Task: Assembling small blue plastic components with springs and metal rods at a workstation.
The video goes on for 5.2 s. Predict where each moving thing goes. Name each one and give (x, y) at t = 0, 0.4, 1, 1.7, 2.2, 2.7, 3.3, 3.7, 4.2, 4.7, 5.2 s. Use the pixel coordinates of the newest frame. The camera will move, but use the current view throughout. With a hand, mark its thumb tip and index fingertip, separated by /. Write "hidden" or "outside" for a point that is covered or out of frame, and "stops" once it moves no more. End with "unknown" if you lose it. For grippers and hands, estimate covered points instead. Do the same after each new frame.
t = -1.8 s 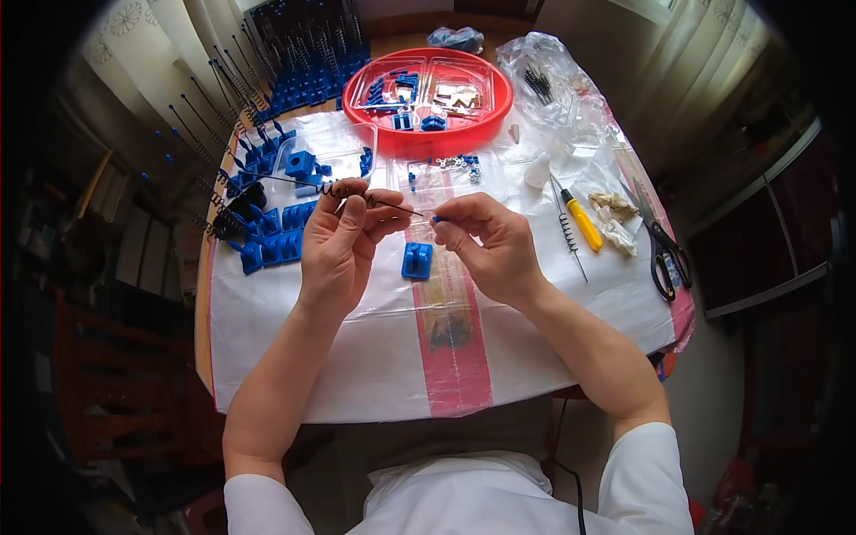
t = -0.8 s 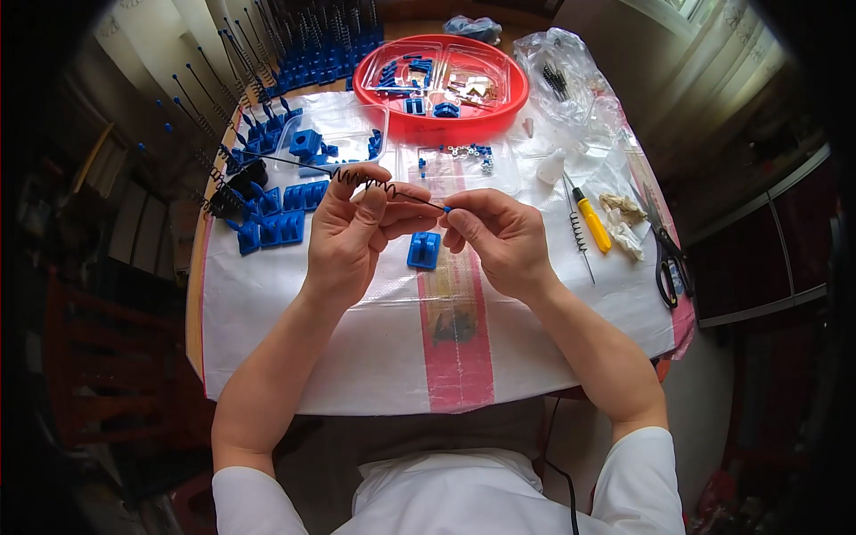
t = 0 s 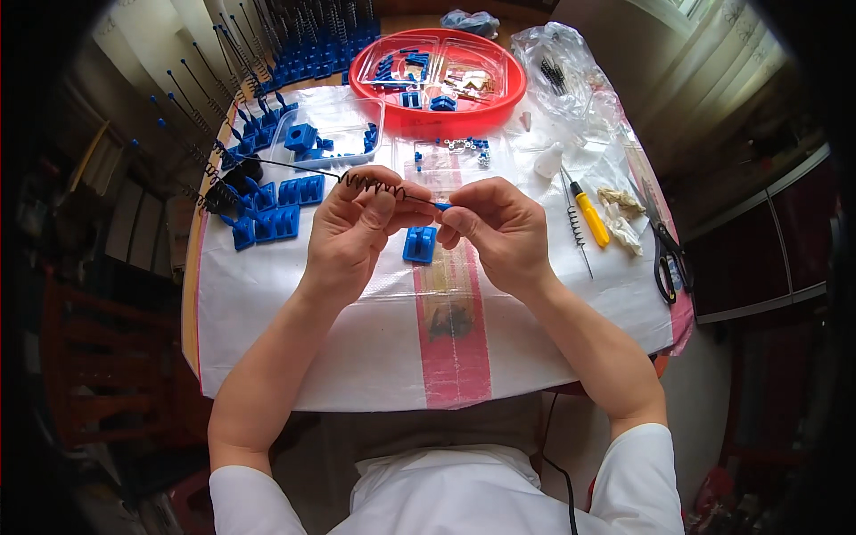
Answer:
black coiled antenna rod with blue tip: (373, 186) (392, 197) (347, 170) (350, 164) (342, 160) (347, 158) (350, 154) (347, 154) (343, 152) (342, 153) (346, 133)
small blue plastic sleeve: (443, 207) (436, 208) (391, 186) (383, 183) (368, 187) (371, 191) (374, 192) (371, 189) (369, 186) (369, 185) (377, 166)
white glue bottle: (548, 162) (548, 162) (548, 162) (548, 162) (548, 162) (553, 161) (546, 190) (520, 238) (539, 217) (553, 212) (560, 219)
left hand: (383, 195)/(401, 176) (407, 208)/(423, 194) (357, 176)/(373, 164) (358, 169)/(370, 144) (353, 170)/(359, 148) (357, 170)/(365, 149) (360, 172)/(369, 148) (354, 167)/(364, 144) (354, 166)/(359, 139) (356, 168)/(362, 142) (353, 144)/(363, 126)
right hand: (448, 216)/(447, 202) (442, 218)/(439, 201) (440, 222)/(447, 188) (428, 263)/(432, 219) (548, 186)/(563, 175) (547, 171)/(565, 156) (544, 203)/(552, 191) (517, 246)/(520, 239) (541, 229)/(538, 222) (560, 220)/(549, 213) (564, 221)/(559, 225)

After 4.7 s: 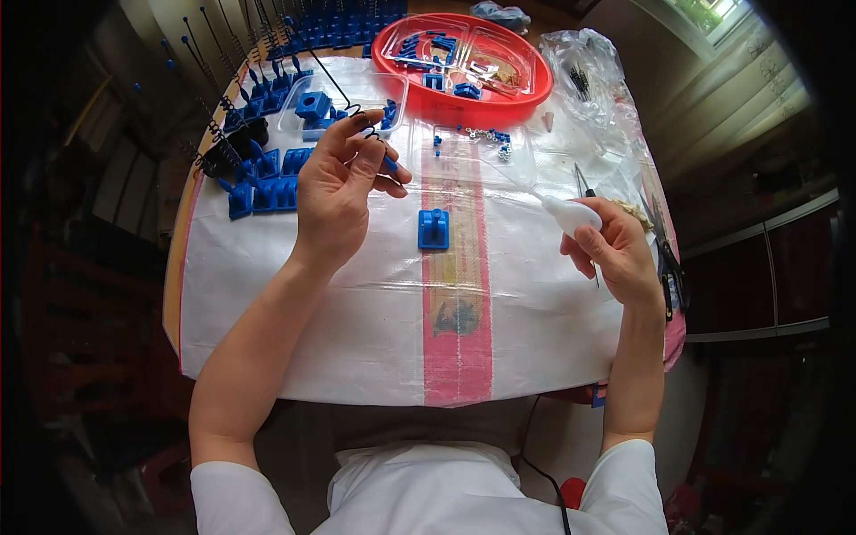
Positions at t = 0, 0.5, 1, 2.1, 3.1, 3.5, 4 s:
black coiled antenna rod with blue tip: (364, 124) (373, 104) (374, 118) (385, 134) stops
small blue plastic sleeve: (389, 163) (402, 144) (407, 158) (413, 170) stops
left hand: (379, 143)/(386, 116) (380, 116)/(391, 99) (385, 136)/(396, 117) (394, 151)/(405, 129) stops
right hand: (581, 226)/(568, 217) (584, 228)/(577, 231) (592, 230)/(585, 232) (596, 218)/(587, 231) (588, 218)/(582, 234) (588, 217)/(582, 234) (596, 218)/(584, 228)

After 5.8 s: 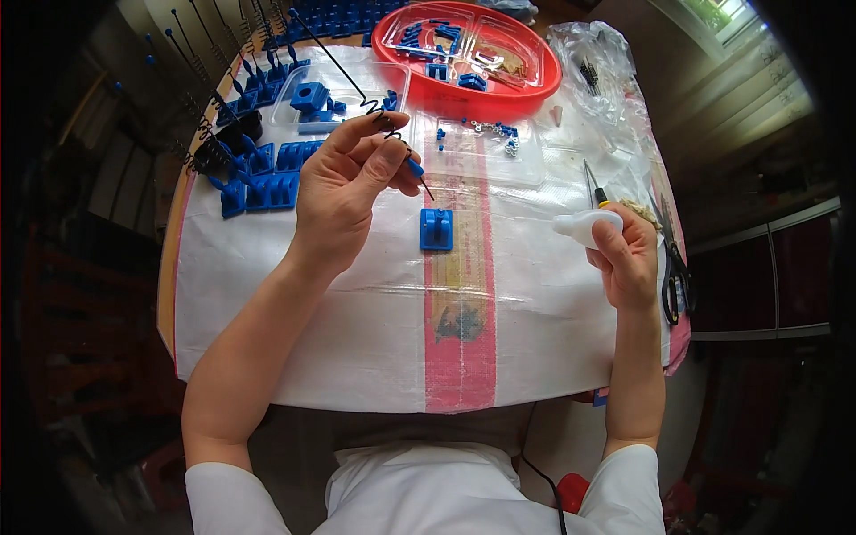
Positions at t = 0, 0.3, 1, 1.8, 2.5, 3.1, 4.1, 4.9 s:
black coiled antenna rod with blue tip: (385, 123) (384, 123) (380, 123) (389, 128) (428, 150) (429, 155) (425, 154) hidden
small blue plastic sleeve: (416, 167) (417, 169) (411, 166) (418, 170) (443, 188) (442, 196) (439, 196) hidden
white glue bottle: (590, 226) (588, 227) (605, 221) (635, 186) (582, 150) (570, 151) stops
left hand: (394, 148)/(406, 123) (395, 148)/(407, 122) (388, 143)/(400, 117) (398, 151)/(407, 121) (432, 177)/(449, 149) (434, 183)/(448, 153) (430, 185)/(444, 157) unknown
right hand: (600, 221)/(590, 233) (599, 221)/(588, 233) (617, 212)/(601, 222) (642, 189)/(627, 178) (575, 156)/(585, 150) (564, 157)/(577, 151) stops

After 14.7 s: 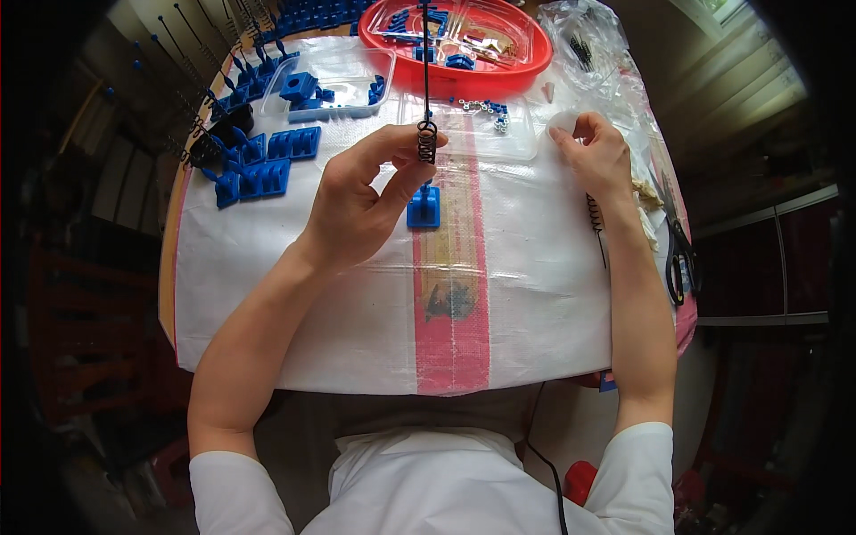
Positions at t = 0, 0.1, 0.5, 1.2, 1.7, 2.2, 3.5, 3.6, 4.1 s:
bare black coiled metal rod: (594, 213) (594, 213) (594, 213) (594, 213) (594, 213) (591, 200) (549, 174) (530, 188) (517, 196)
right hand: (557, 132)/(570, 128) (556, 132)/(571, 127) (555, 130)/(575, 122) (560, 140)/(593, 114) (659, 142)/(661, 143) (596, 212)/(606, 203) (529, 176)/(518, 159) (506, 190)/(502, 172) (494, 195)/(492, 184)

